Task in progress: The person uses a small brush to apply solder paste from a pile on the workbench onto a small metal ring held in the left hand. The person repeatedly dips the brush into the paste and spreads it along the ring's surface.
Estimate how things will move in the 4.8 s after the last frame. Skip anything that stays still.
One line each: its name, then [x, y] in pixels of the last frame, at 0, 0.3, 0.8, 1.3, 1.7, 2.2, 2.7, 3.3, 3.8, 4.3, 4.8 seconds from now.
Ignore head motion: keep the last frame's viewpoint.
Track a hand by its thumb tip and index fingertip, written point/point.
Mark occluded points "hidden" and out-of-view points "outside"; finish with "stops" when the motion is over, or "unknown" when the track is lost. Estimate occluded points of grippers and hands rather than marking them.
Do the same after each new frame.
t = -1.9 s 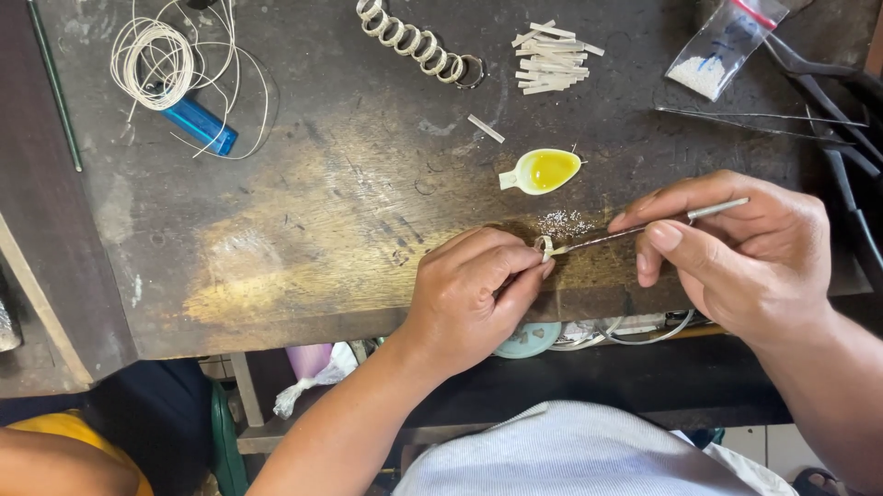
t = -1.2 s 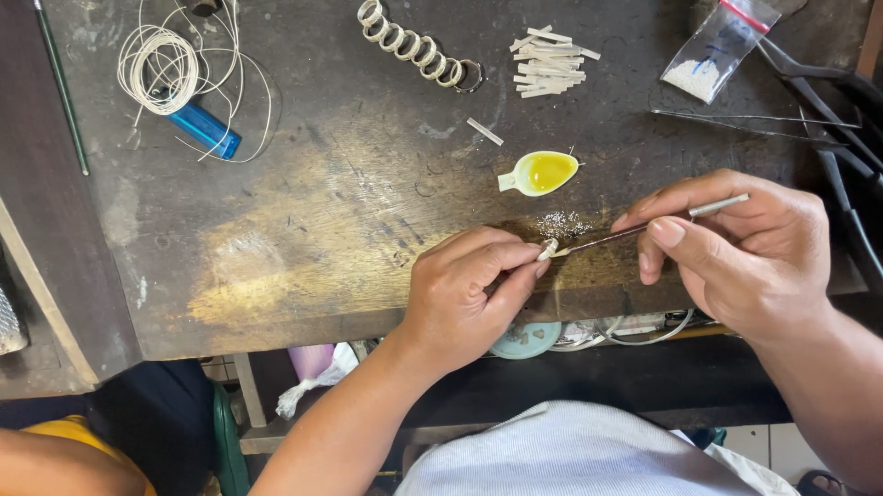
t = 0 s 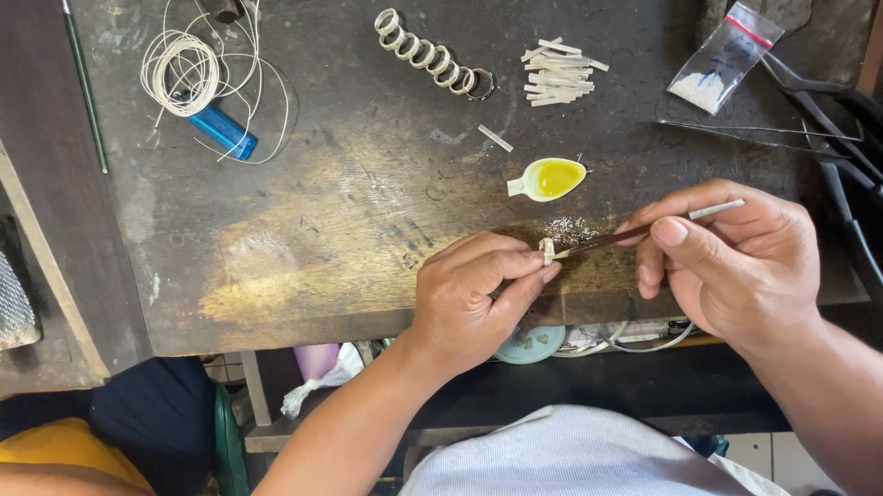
small silver ring: [546, 251] [544, 251] [542, 252] [527, 229] [519, 220] [517, 222] [535, 234] [529, 231] [528, 229] stops
thin brush with dark red and silver handle: [648, 229] [649, 229] [650, 231] [681, 198] [674, 197] [671, 197] [694, 175] [645, 154] [646, 155] [667, 188] [632, 202]
left hand: [553, 266]/[543, 267] [554, 263]/[541, 268] [553, 262]/[541, 268] [522, 241]/[522, 235] [514, 235]/[512, 226] [514, 234]/[510, 223] [527, 240]/[527, 234] [523, 241]/[522, 232] [522, 238]/[522, 232] [520, 239]/[519, 237] [519, 241]/[518, 238]
right hand: [659, 229]/[645, 221] [659, 230]/[641, 220] [658, 233]/[643, 220] [688, 195]/[674, 191] [683, 191]/[672, 190] [681, 191]/[667, 191] [703, 168]/[690, 172] [644, 145]/[642, 150] [645, 144]/[639, 153] [686, 176]/[670, 178] [649, 201]/[626, 197]

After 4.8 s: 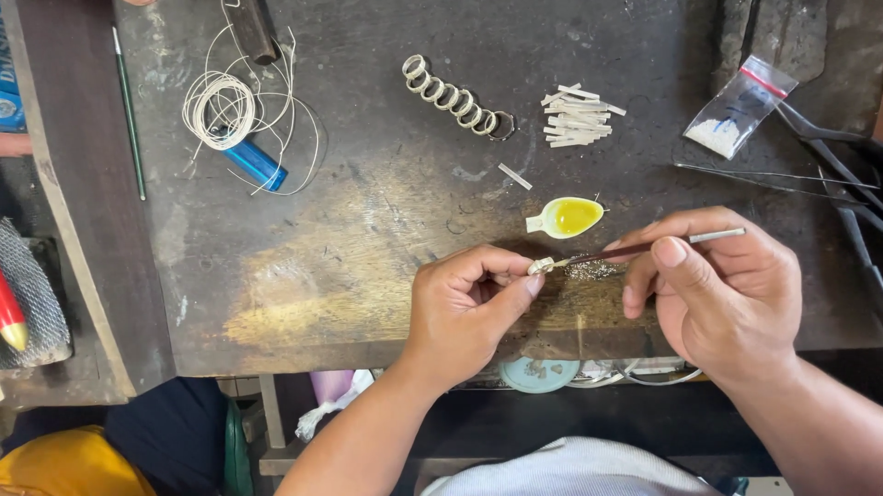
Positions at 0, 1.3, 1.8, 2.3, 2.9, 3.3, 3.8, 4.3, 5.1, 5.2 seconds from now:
thin brush with dark red and silver handle: [648, 247] [666, 217] [675, 221] [648, 246] [643, 246] [644, 251] [644, 250] [693, 240] [666, 232] [666, 232]
left hand: [536, 279]/[535, 276] [538, 276]/[536, 279] [533, 276]/[533, 277] [532, 277]/[528, 277] [532, 278]/[528, 278] [533, 277]/[531, 279] [532, 277]/[529, 279] [526, 274]/[533, 268] [519, 263]/[523, 258] [519, 263]/[523, 258]
right hand: [666, 248]/[643, 241] [659, 212]/[656, 208] [672, 212]/[667, 207] [666, 244]/[642, 242] [657, 247]/[639, 241] [655, 251]/[636, 249] [656, 249]/[637, 248] [699, 234]/[686, 235] [661, 227]/[663, 223] [658, 226]/[660, 222]

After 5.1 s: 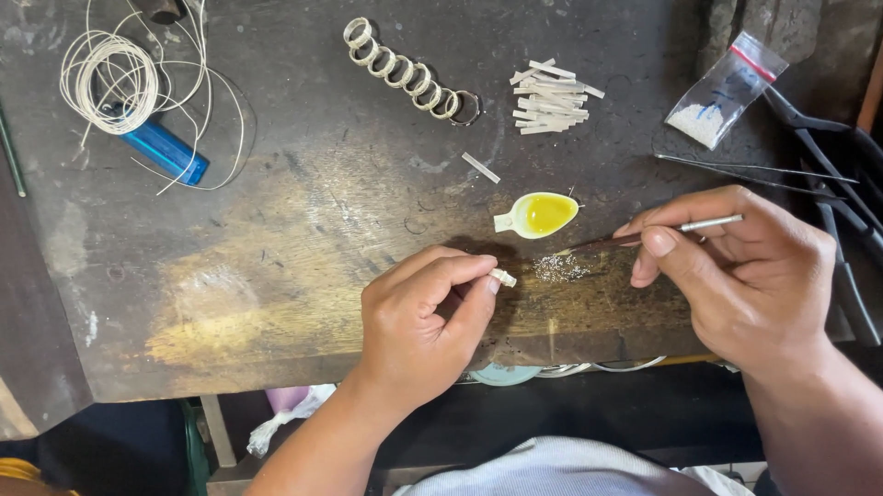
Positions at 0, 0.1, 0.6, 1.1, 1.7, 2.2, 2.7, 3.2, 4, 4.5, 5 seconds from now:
small silver ring: [504, 277] [503, 277] [502, 279] [502, 280] [503, 279] [501, 285] [506, 309] stops
thin brush with dark red and silver handle: [650, 236] [649, 235] [656, 231] [654, 234] [655, 235] [655, 240] [614, 281] stops
left hand: [488, 271]/[492, 266] [488, 271]/[492, 266] [487, 273]/[492, 268] [487, 275]/[494, 268] [487, 275]/[492, 269] [486, 279]/[496, 275] [497, 303]/[504, 301] stops
right hand: [644, 230]/[645, 225] [642, 229]/[643, 224] [653, 223]/[652, 221] [652, 226]/[650, 226] [651, 228]/[650, 224] [660, 229]/[651, 225] [629, 279]/[621, 272] [622, 283]/[608, 269] [617, 282]/[606, 271] [619, 280]/[613, 273] [620, 282]/[616, 271]

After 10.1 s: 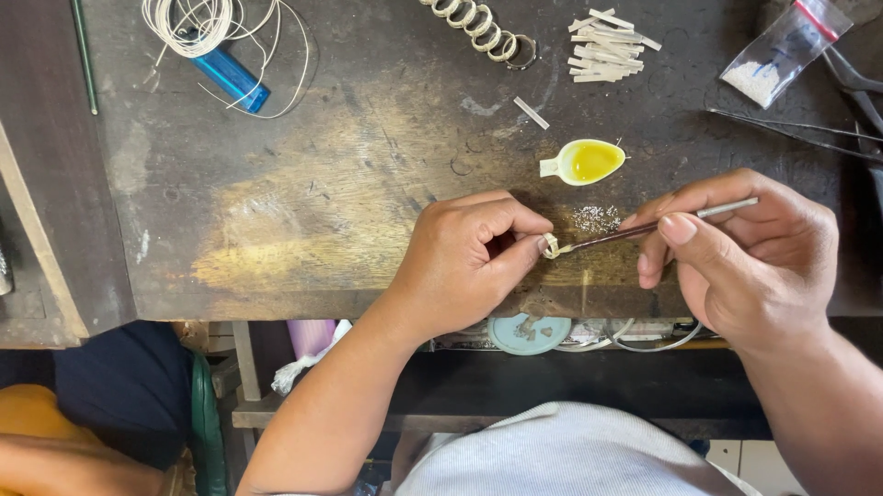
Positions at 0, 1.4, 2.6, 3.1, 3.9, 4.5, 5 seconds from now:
thin brush with dark red and silver handle: [658, 225] [717, 179] [710, 191] [657, 221] [656, 223] [706, 191] [701, 183]
right hand: [663, 221]/[666, 220] [720, 161]/[713, 168] [721, 172]/[719, 184] [671, 218]/[662, 214] [667, 219]/[658, 215] [707, 176]/[701, 185] [702, 167]/[698, 177]

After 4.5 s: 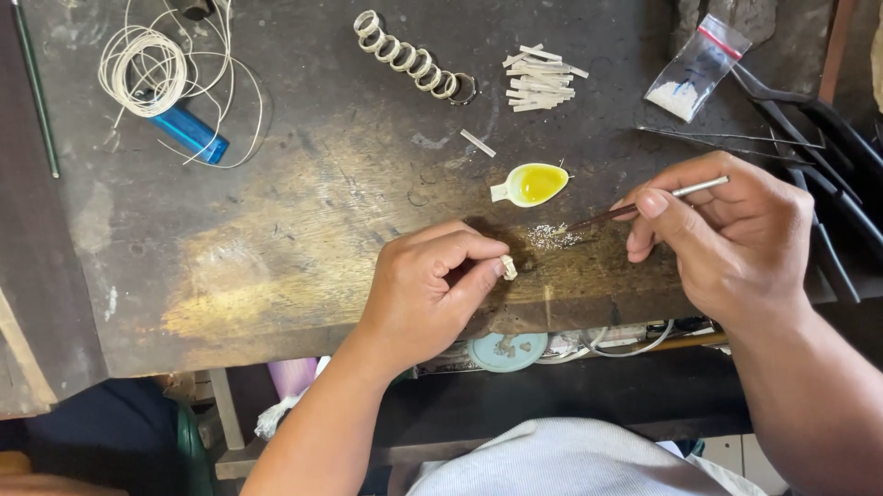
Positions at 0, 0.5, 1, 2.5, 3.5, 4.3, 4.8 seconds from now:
thin brush with dark red and silver handle: [642, 205] [637, 198] [638, 215] [601, 235] [604, 239] stops
right hand: [639, 192]/[638, 199] [635, 183]/[634, 192] [643, 201]/[644, 207] [608, 229]/[605, 226] [609, 236]/[608, 229] [613, 245]/[609, 232] [617, 243]/[611, 230]

